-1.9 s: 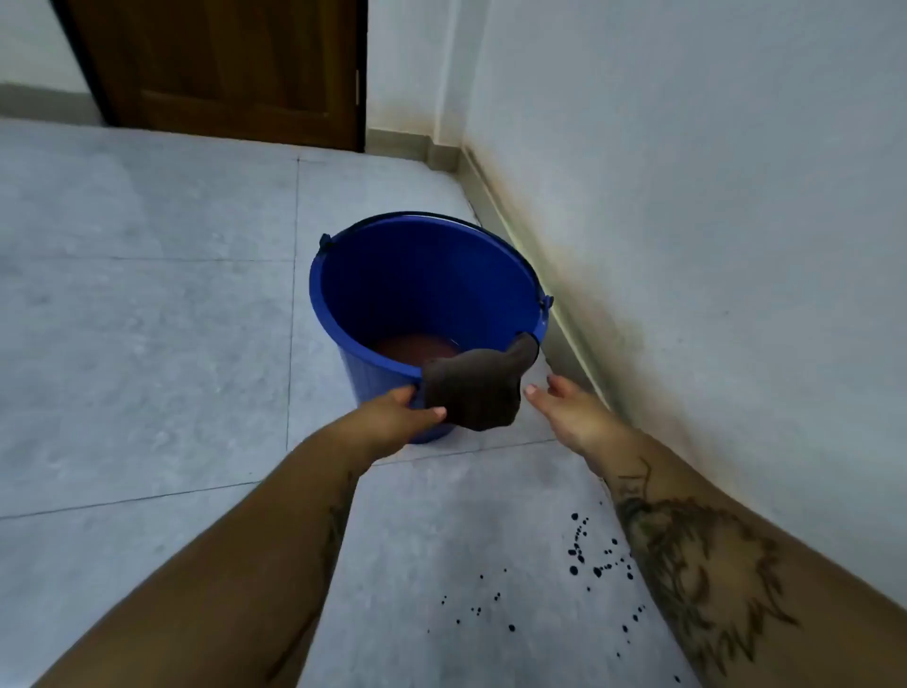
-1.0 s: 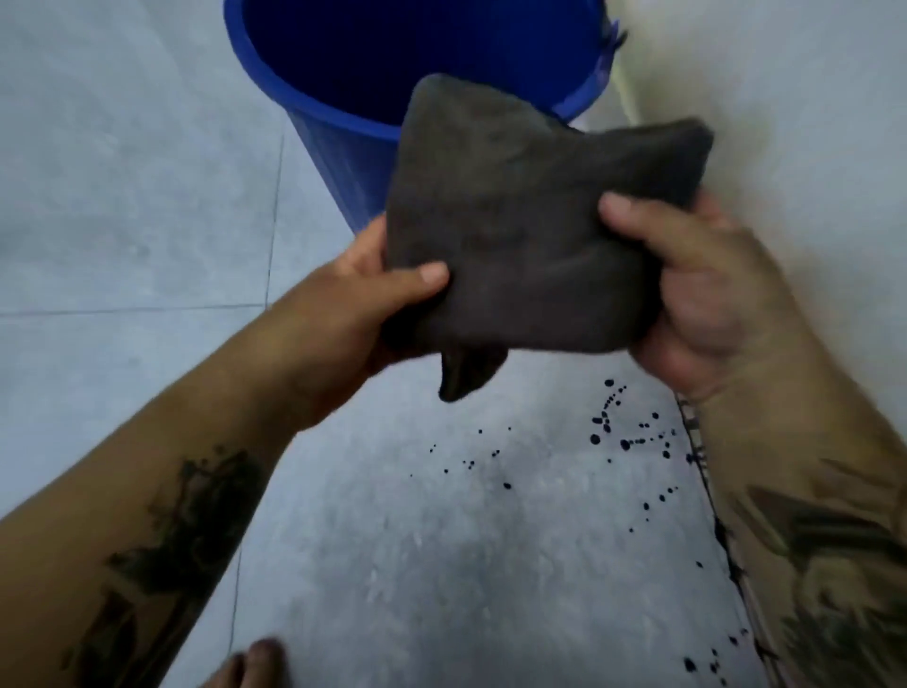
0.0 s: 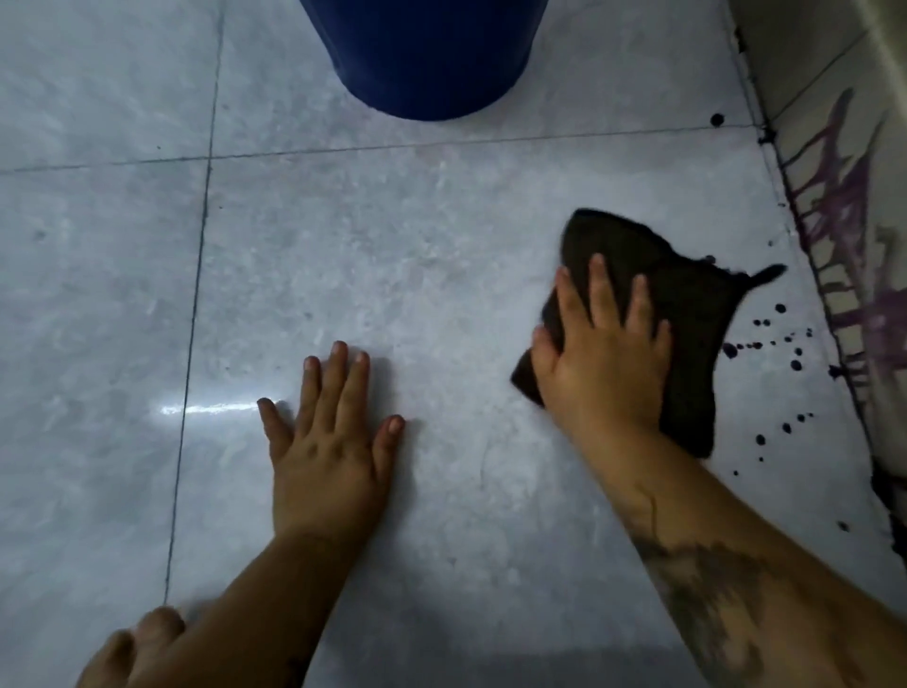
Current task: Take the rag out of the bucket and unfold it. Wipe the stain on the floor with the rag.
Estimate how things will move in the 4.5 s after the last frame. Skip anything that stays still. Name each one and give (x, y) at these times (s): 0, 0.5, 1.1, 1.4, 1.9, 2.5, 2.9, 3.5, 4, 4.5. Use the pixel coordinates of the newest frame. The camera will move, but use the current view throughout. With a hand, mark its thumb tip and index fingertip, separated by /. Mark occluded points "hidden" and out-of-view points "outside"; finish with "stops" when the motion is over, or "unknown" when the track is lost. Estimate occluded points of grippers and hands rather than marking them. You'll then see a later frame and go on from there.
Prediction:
dark brown rag: (638, 329) (643, 423) (632, 363) (661, 484) (745, 601) outside outside (727, 175) (721, 113) (739, 180)
left hand: (387, 412)/(350, 351) (436, 445)/(395, 377) (572, 531)/(524, 456) (569, 529)/(527, 449) (563, 519)/(524, 443) (556, 523)/(520, 447) (562, 525)/(525, 449) (614, 240)/(568, 189) (618, 232)/(572, 182) (618, 229)/(572, 177)
right hand: (542, 329)/(567, 272) (558, 431)/(582, 365) (561, 402)/(554, 343) (579, 503)/(596, 428) (659, 608)/(663, 519) outside/(808, 624) outside/(815, 621) (670, 172)/(683, 118) (709, 83)/(738, 46) (700, 171)/(704, 133)

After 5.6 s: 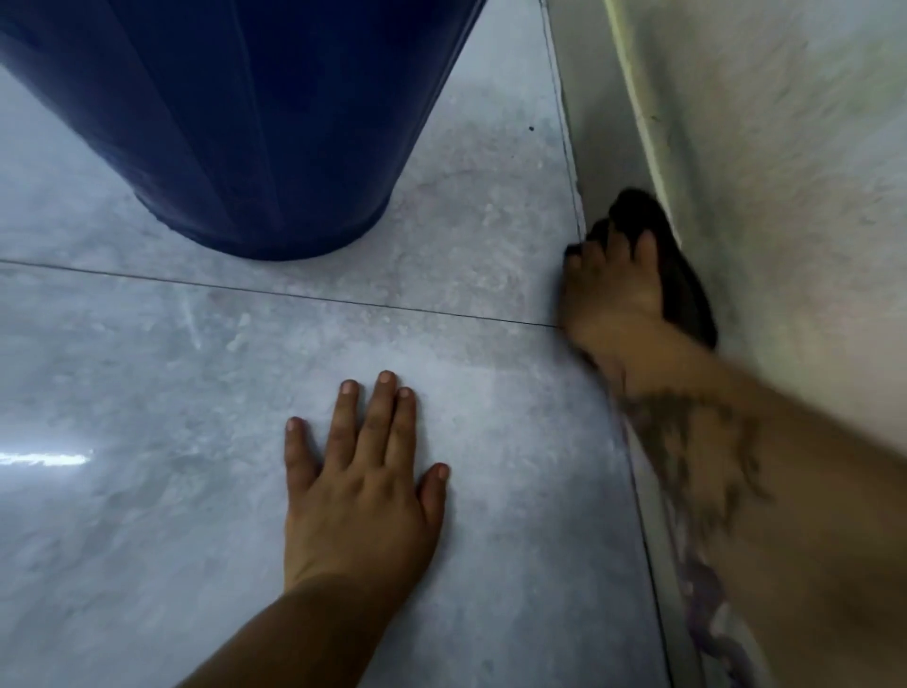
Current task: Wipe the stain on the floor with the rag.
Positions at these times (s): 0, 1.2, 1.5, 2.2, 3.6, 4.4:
dark brown rag: (645, 277) (484, 270) (542, 253) (634, 230) outside outside
left hand: (439, 454)/(399, 375) (433, 473)/(394, 403) (434, 471)/(394, 404) (446, 459)/(409, 381) outside outside
right hand: (585, 284)/(588, 252) (445, 274)/(417, 252) (512, 224)/(508, 193) (572, 246)/(588, 190) outside outside

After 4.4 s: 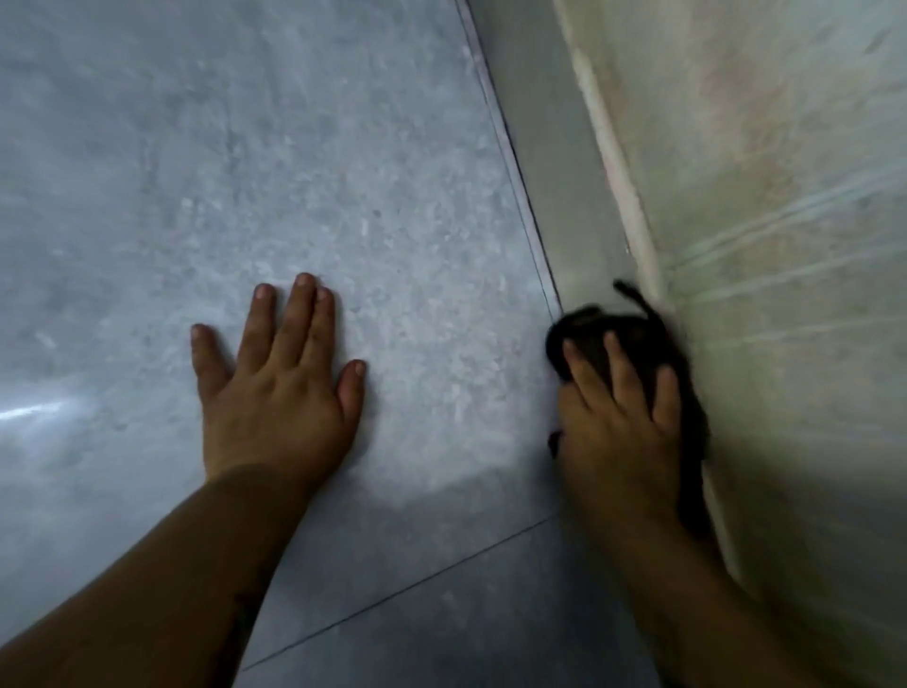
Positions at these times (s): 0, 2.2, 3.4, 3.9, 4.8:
dark brown rag: (628, 411) (568, 461) (564, 523) (505, 383) (490, 58)
left hand: (352, 355)/(315, 288) (370, 397)/(365, 318) (393, 416)/(380, 339) (397, 415)/(378, 337) (309, 183)/(281, 116)
right hand: (571, 438)/(570, 404) (516, 469)/(533, 413) (483, 523)/(531, 456) (488, 383)/(472, 353) (468, 47)/(473, 49)

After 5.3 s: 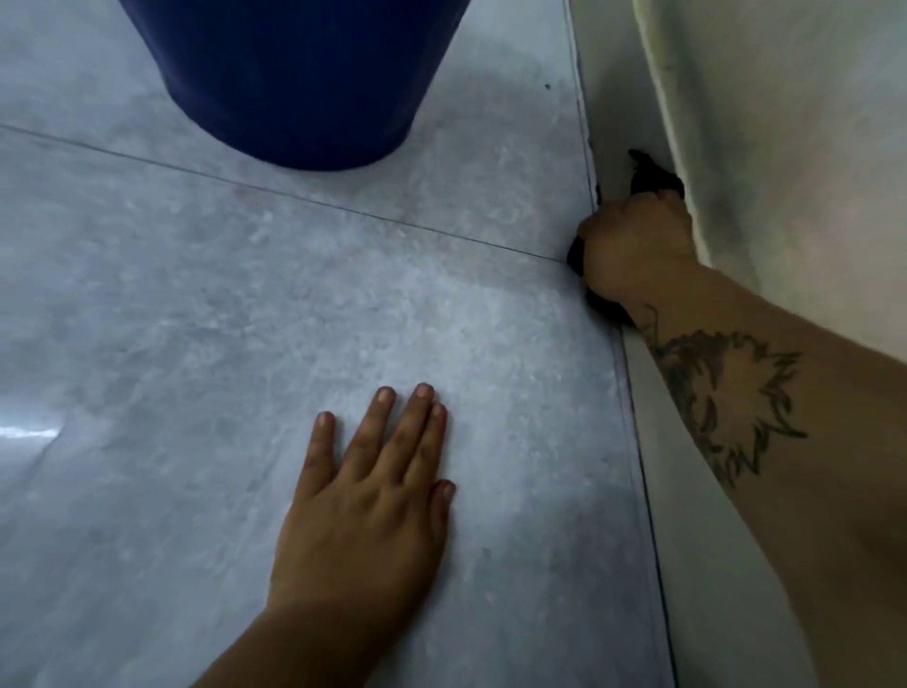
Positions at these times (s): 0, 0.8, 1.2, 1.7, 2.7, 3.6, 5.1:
dark brown rag: (631, 241) (340, 646) (507, 503) (494, 314) (382, 372) (392, 369) (443, 455)
left hand: (439, 488)/(429, 417) (220, 358)/(210, 299) (230, 355)/(218, 281) (238, 362)/(231, 299) (238, 355)/(234, 289) (227, 354)/(202, 271) outside
right hand: (601, 240)/(603, 242) (221, 678)/(256, 570) (445, 505)/(468, 460) (449, 318)/(461, 284) (317, 394)/(315, 339) (345, 361)/(352, 322) (405, 438)/(423, 412)

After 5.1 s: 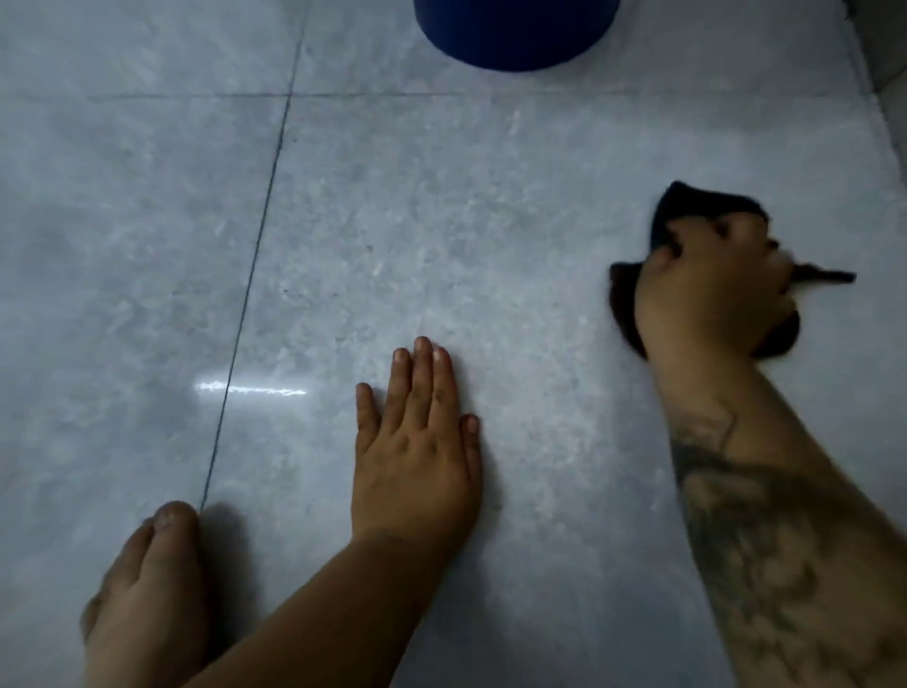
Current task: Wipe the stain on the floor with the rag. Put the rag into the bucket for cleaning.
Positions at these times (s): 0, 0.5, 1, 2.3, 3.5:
dark brown rag: (706, 272) (785, 254) (746, 227) (678, 383) outside
left hand: (461, 411)/(430, 342) (463, 409)/(432, 339) (466, 410)/(434, 342) (426, 437)/(420, 377) outside
right hand: (669, 259)/(678, 244) (748, 234)/(761, 211) (719, 223)/(714, 190) (634, 428)/(621, 365) outside

